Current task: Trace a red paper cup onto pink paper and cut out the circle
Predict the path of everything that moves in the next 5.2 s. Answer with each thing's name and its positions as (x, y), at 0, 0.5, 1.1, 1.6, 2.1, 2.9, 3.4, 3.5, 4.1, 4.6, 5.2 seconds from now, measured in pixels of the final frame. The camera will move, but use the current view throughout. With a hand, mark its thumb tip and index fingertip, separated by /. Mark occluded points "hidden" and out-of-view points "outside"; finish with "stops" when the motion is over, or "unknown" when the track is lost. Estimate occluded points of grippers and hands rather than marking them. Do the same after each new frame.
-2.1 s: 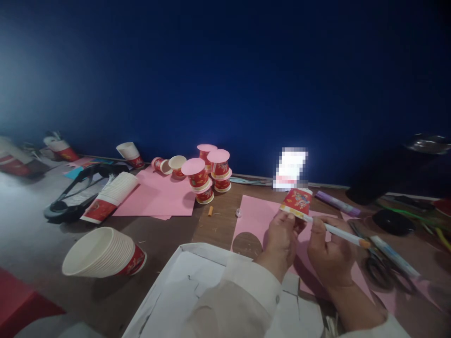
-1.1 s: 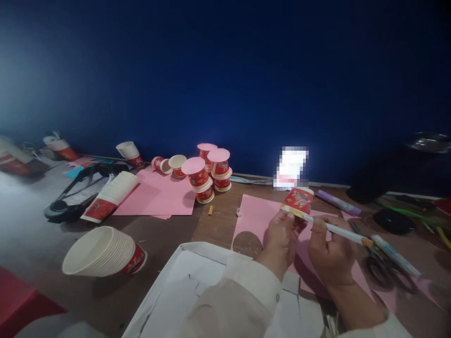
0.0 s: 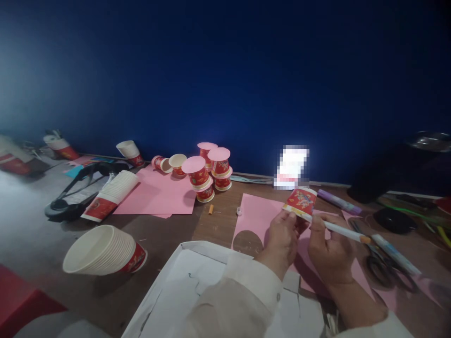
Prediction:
red paper cup: (301, 202) (301, 202) (296, 200) (320, 208) (304, 203) (296, 200) stops
white marker with orange end: (340, 230) (335, 229) (346, 228) (347, 222) (341, 224) (331, 227) (329, 227) (330, 227) (327, 225) (332, 226) (332, 225)
left hand: (301, 209)/(300, 210) (302, 209)/(301, 211) (290, 205)/(293, 207) (304, 211)/(311, 216) (307, 212)/(305, 217) (304, 210)/(301, 214) stops
right hand: (315, 217)/(311, 220) (312, 217)/(308, 218) (333, 210)/(329, 203) (325, 204)/(319, 209) unknown

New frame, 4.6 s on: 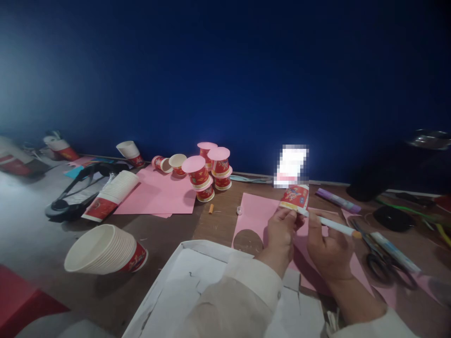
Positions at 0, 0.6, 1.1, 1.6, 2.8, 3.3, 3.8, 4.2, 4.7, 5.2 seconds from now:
red paper cup: (295, 197) (296, 198) (294, 196) (296, 198) (296, 198) (312, 201) (310, 201) (295, 197) stops
white marker with orange end: (331, 223) (332, 223) (335, 223) (335, 224) (334, 224) (340, 221) (346, 219) (326, 227) (329, 226) (330, 226)
left hand: (302, 207)/(299, 213) (302, 208)/(301, 211) (301, 207)/(298, 210) (302, 207)/(299, 213) (299, 206)/(296, 210) (305, 210)/(308, 212) (315, 213)/(312, 216) (304, 208)/(301, 212) stops

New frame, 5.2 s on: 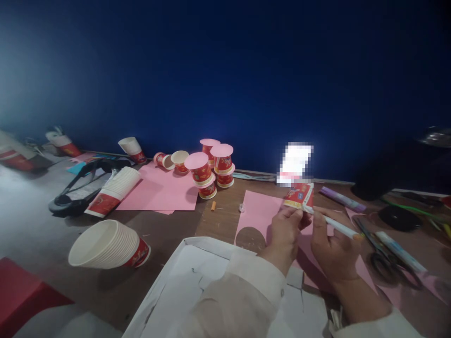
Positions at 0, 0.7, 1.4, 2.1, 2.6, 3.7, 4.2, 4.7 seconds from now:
red paper cup: (300, 195) (301, 195) (301, 195) (303, 196) (297, 193) (298, 191) (300, 194) (308, 198)
white marker with orange end: (335, 224) (339, 225) (338, 223) (337, 224) (342, 221) (330, 215) (334, 216) (338, 217)
left hand: (308, 207)/(305, 211) (308, 205)/(304, 211) (308, 205)/(306, 211) (310, 211)/(311, 213) (300, 203)/(297, 205) (309, 205)/(302, 206) (293, 204)/(294, 204) (288, 204)/(293, 205)
right hand: (315, 213)/(309, 212) (319, 214)/(312, 213) (318, 214)/(312, 213) (315, 213)/(310, 212) (327, 208)/(326, 198) (319, 206)/(321, 197) unknown

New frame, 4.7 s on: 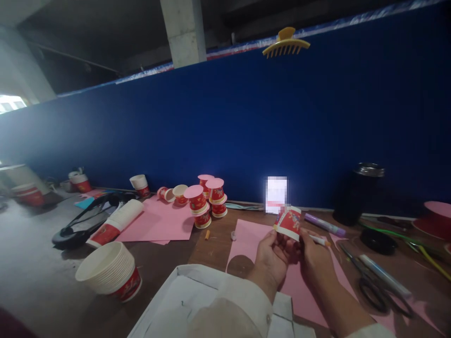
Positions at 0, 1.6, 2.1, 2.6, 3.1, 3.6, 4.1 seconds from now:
red paper cup: (290, 223) (291, 219) (279, 215) stops
white marker with orange end: (317, 239) (320, 244) (311, 237) (305, 233) (298, 239) (297, 243) (297, 244)
left hand: (274, 229)/(277, 229) (280, 230)/(281, 227) (277, 226)/(277, 226) (273, 225)/(274, 225) (276, 225)/(277, 226) (280, 226)/(279, 228) (282, 227)/(282, 230)
right hand: (296, 227)/(298, 230) (294, 226)/(299, 233) (291, 229)/(297, 229) (293, 227)/(291, 225) (286, 234)/(281, 228) (284, 236)/(281, 226) (283, 236)/(281, 224)

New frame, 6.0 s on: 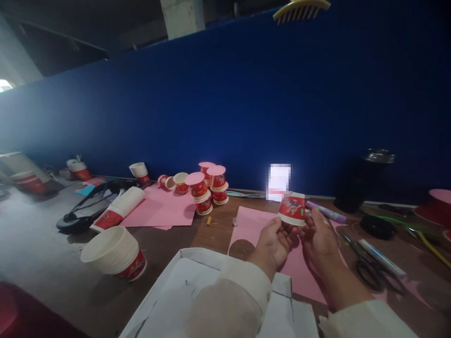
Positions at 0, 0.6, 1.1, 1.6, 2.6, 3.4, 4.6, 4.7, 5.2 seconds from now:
red paper cup: (293, 208) (301, 216) (295, 217) (273, 212) (276, 208) stops
white marker with orange end: (321, 222) hidden hidden (300, 228) (296, 231) stops
left hand: (279, 216)/(284, 216) (282, 219)/(289, 219) (282, 213)/(291, 211) (278, 212)/(275, 211) (278, 213)/(278, 215) stops
right hand: (310, 207)/(306, 206) (311, 206)/(304, 207) (307, 207)/(295, 207) (290, 220)/(287, 206) (281, 224)/(281, 217) stops

